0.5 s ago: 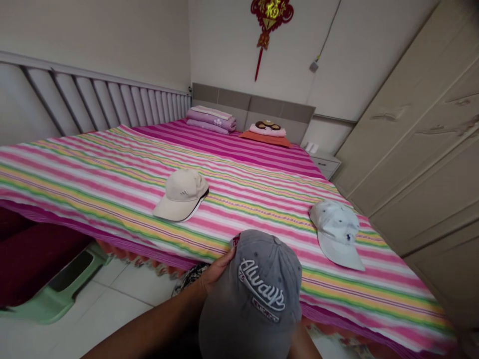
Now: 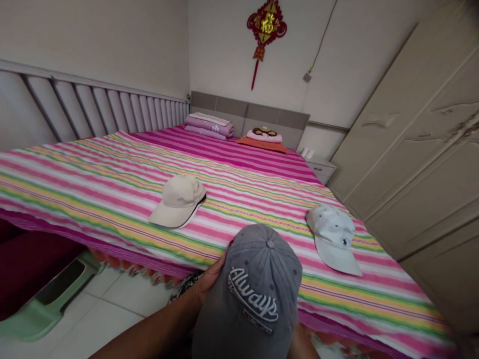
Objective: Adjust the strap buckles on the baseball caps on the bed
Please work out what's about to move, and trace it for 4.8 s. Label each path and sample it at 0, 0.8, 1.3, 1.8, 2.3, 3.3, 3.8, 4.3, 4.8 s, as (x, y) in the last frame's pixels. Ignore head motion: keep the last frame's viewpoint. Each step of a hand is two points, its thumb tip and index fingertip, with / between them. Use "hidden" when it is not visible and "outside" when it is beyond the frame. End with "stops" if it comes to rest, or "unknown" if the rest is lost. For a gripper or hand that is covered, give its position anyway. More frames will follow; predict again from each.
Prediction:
gray baseball cap with white lettering: (251, 297) (253, 283) (276, 268) (288, 232) (299, 220) (287, 222) stops
left hand: (231, 252)/(254, 262) (234, 246)/(256, 253) (246, 260)/(260, 260) (257, 228)/(259, 222) (273, 214)/(275, 209) (273, 225)/(277, 221) (281, 238)/(276, 221) (278, 242)/(274, 227) (278, 242)/(274, 226)

